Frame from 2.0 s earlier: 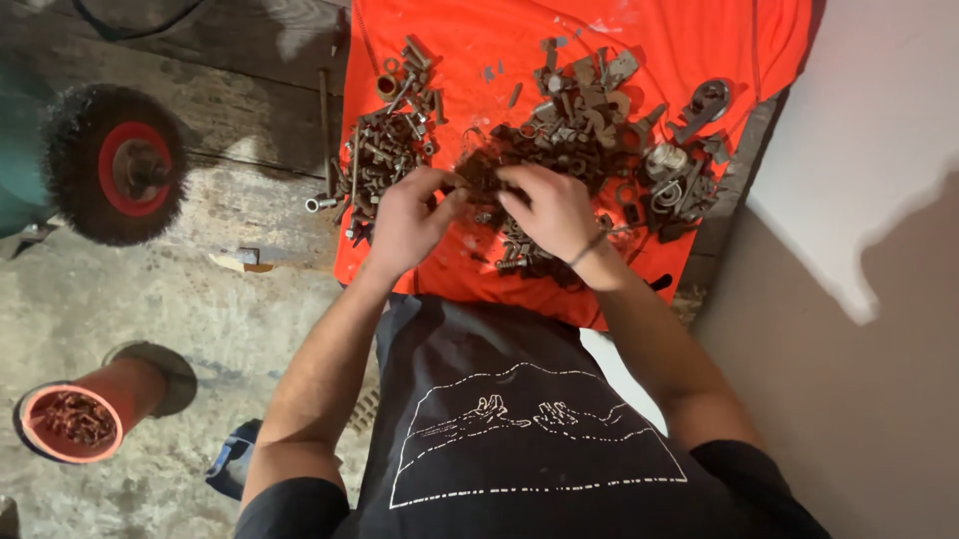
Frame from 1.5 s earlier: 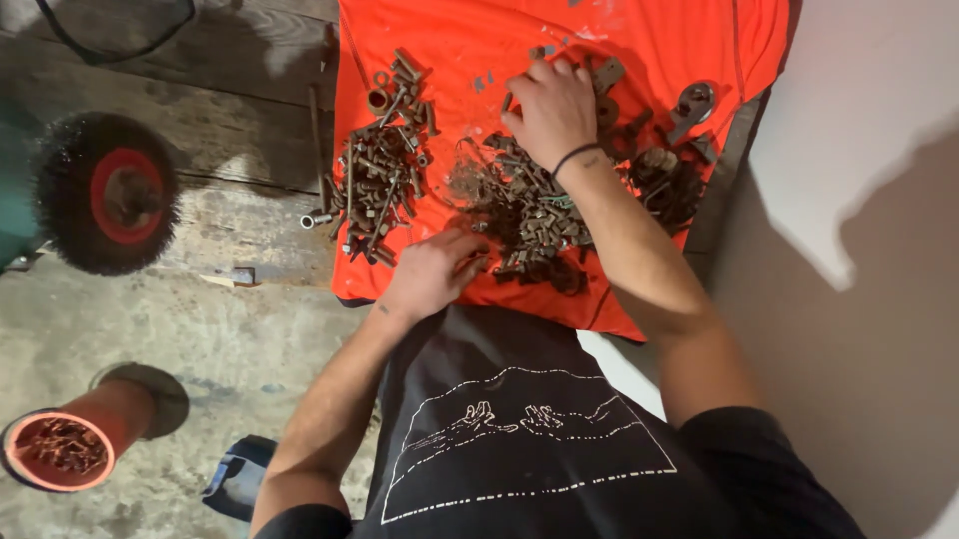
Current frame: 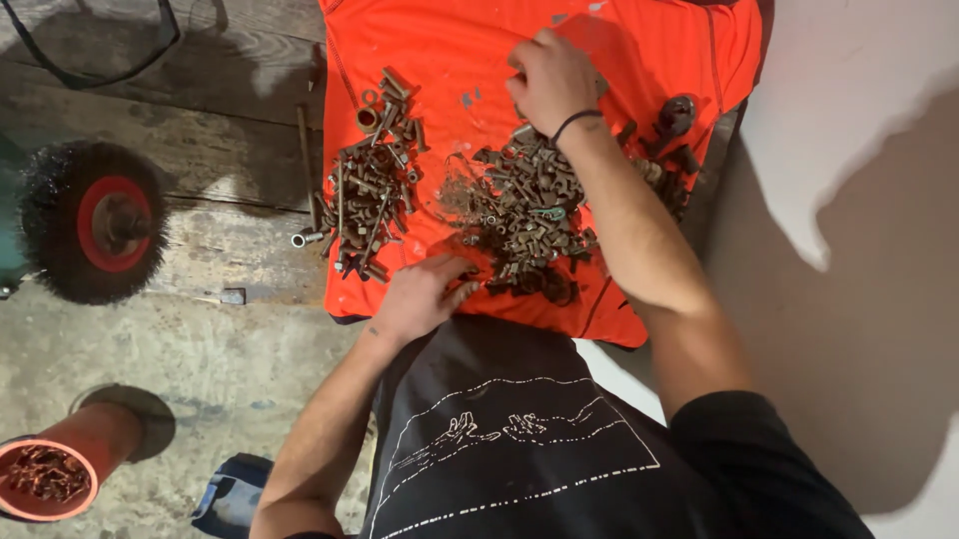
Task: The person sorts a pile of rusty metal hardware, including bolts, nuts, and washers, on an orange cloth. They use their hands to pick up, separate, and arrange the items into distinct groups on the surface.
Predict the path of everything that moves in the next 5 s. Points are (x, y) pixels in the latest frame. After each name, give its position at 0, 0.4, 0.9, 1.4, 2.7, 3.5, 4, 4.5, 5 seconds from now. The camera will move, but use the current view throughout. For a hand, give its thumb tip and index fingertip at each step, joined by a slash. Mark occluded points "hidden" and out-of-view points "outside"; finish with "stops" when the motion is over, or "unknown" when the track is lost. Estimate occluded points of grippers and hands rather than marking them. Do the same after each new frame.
gray metal plate with holes: (600, 80) (600, 80) (600, 80) (600, 80) (600, 80) (600, 80) (600, 80) (585, 65) (640, 120)
left hand: (473, 288)/(469, 269) (476, 284)/(479, 261) (528, 141)/(533, 114) (562, 101)/(572, 74) (633, 192)/(663, 152) (630, 143)/(663, 104) (466, 146)/(471, 99) (417, 152)/(410, 124) (436, 203)/(437, 184)
right hand: (508, 78)/(512, 62) (570, 84)/(574, 76) (675, 189)/(679, 177) (689, 200)/(694, 191) (656, 212)/(666, 204) (705, 203)/(704, 196) (687, 174)/(693, 162) (583, 74)/(593, 50) (646, 111)/(659, 93)

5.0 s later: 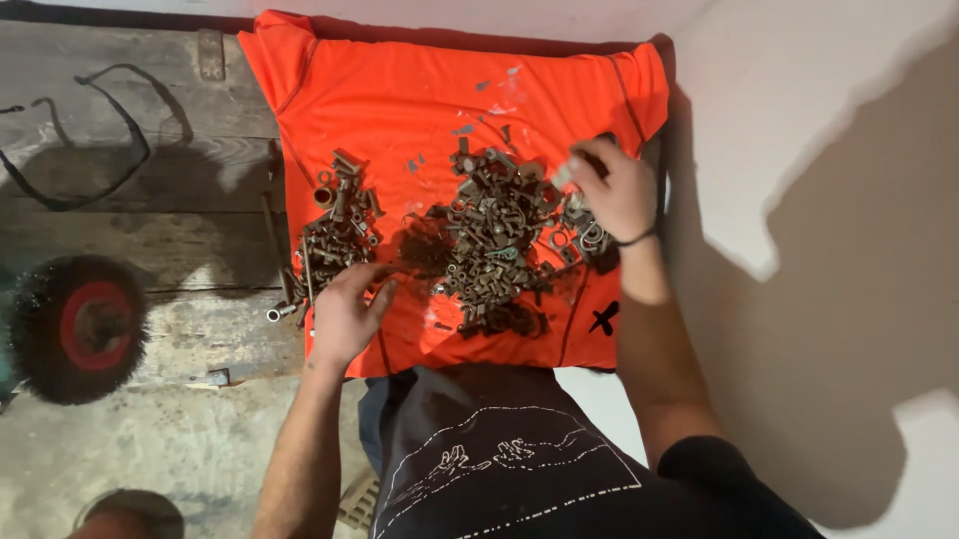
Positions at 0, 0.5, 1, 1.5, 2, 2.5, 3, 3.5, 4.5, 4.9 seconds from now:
gray metal plate with holes: (565, 174) (580, 183) (596, 192) (613, 203) stops
gray threaded metal fitting: hidden hidden hidden (489, 266) (475, 289) hidden hidden hidden hidden hidden
left hand: (394, 285)/(392, 269) (449, 217)/(446, 189) (487, 181)/(485, 163) (478, 281)/(483, 254) (463, 311)/(461, 278) (366, 232)/(355, 214) (359, 237)/(343, 213) (342, 263)/(330, 246) (385, 265)/(384, 251) (384, 272)/(383, 259)
right hand: (566, 166)/(575, 148) (604, 199)/(608, 182) (602, 228)/(603, 215) (512, 272)/(511, 251) (493, 296)/(494, 271) (514, 239)/(514, 219) (460, 195)/(471, 173) (444, 188)/(453, 171) (480, 166)/(484, 135) (462, 164)/(464, 129)

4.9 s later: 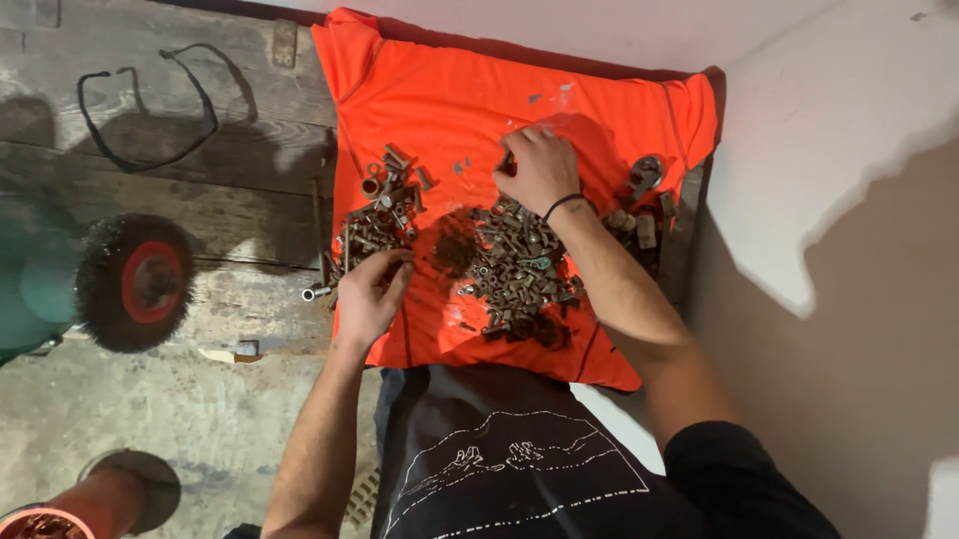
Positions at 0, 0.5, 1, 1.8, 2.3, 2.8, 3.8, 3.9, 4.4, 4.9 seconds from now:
short rusty flat bar: hidden hidden (512, 163) (495, 149) (458, 212) hidden hidden hidden hidden hidden
left hand: (407, 266)/(407, 253) (406, 266)/(406, 255) (440, 269)/(436, 250) (427, 276)/(425, 258) (443, 257)/(432, 203) (367, 215)/(365, 205) (415, 269)/(417, 261) (414, 269)/(416, 262) (418, 271)/(419, 263) (422, 272)/(423, 264)
right hand: (497, 175)/(505, 142) (466, 167)/(469, 152) (519, 163)/(510, 142) (510, 153)/(511, 142) (486, 217)/(476, 212) (532, 214)/(529, 195) (546, 158)/(546, 142) (547, 148)/(547, 137) (453, 173)/(454, 156) (521, 196)/(514, 188)

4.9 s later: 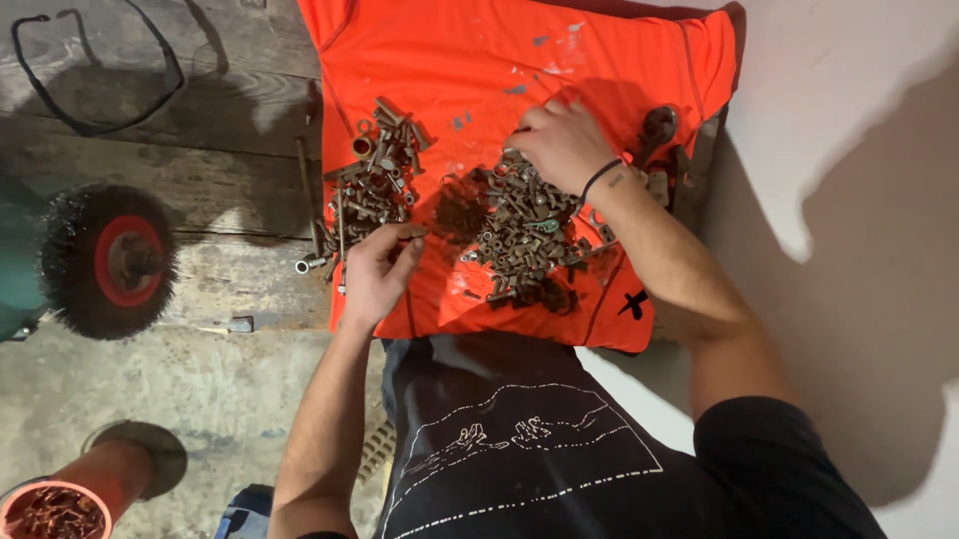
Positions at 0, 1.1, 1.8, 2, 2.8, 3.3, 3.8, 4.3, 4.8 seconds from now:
rusty bolt with nut: hidden hidden hidden hidden hidden hidden (453, 273) (471, 281) (552, 280)
left hand: (416, 242)/(418, 232) (495, 197)/(501, 174) (523, 228)/(517, 214) (523, 279)/(522, 258) (343, 190)/(349, 175) (355, 230)/(353, 215) (435, 292)/(431, 258) (461, 295)/(466, 271) (534, 284)/(550, 277)
right hand: (522, 155)/(514, 145) (656, 180)/(669, 157) (666, 189)/(673, 175) (585, 228)/(581, 216) (535, 189)/(536, 170) (473, 174)/(469, 167) (463, 263)/(466, 258) (480, 283)/(491, 273) (544, 293)/(557, 263)

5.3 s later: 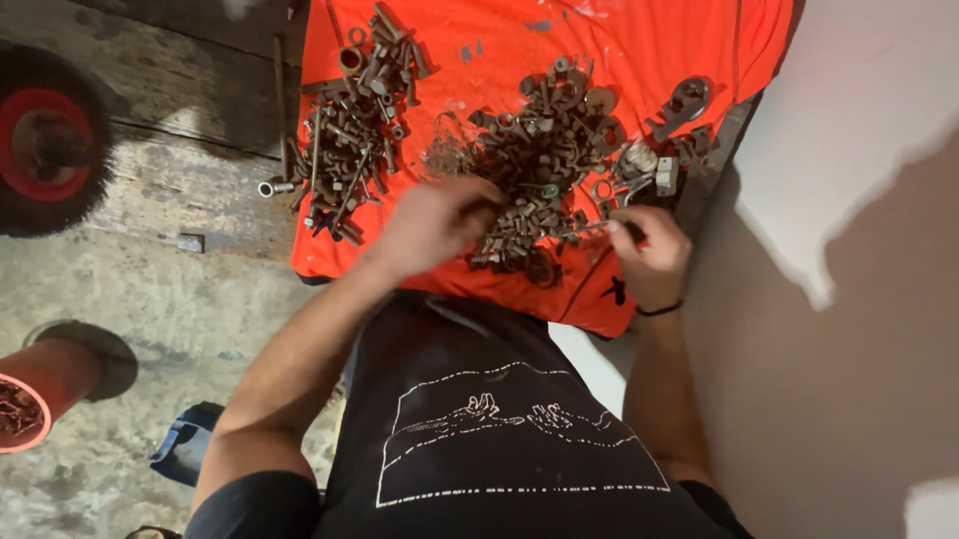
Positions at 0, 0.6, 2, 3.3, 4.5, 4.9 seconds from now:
left hand: (486, 219)/(495, 196) (366, 140)/(353, 120) (462, 236)/(461, 219) (450, 249)/(450, 227) (520, 230)/(526, 227) (513, 234)/(514, 232)
right hand: (611, 227)/(614, 217) (501, 212)/(499, 190) (509, 187)/(502, 169) (498, 197)/(504, 191) (528, 243)/(540, 217) (551, 237)/(556, 226)

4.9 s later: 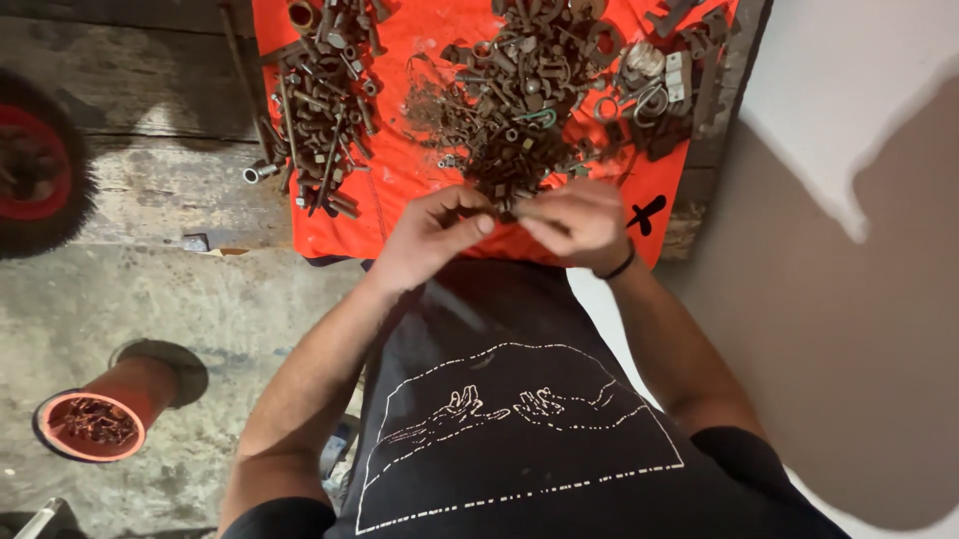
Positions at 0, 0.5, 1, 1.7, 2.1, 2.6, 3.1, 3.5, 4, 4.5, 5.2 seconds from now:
small rusty fastener: hidden hidden hidden hidden hidden hidden hidden (594, 147) (455, 186) hidden hidden
left hand: (483, 218)/(488, 213) (450, 163)/(441, 143) (485, 145)/(477, 136) (478, 196)/(479, 174) (504, 232)/(506, 196) (475, 202)/(474, 168) (470, 206)/(468, 175) (478, 210)/(479, 183) (449, 195)/(458, 171) (322, 152)/(315, 133) (447, 182)/(445, 159)
right hand: (529, 212)/(530, 200) (643, 142)/(652, 133) (633, 147)/(642, 137) (632, 141)/(638, 132) (505, 238)/(505, 220) (633, 139)/(642, 111) (579, 154)/(586, 134) (585, 150)/(590, 140) (463, 194)/(465, 181) (388, 150)/(385, 130) (519, 163)/(519, 138)

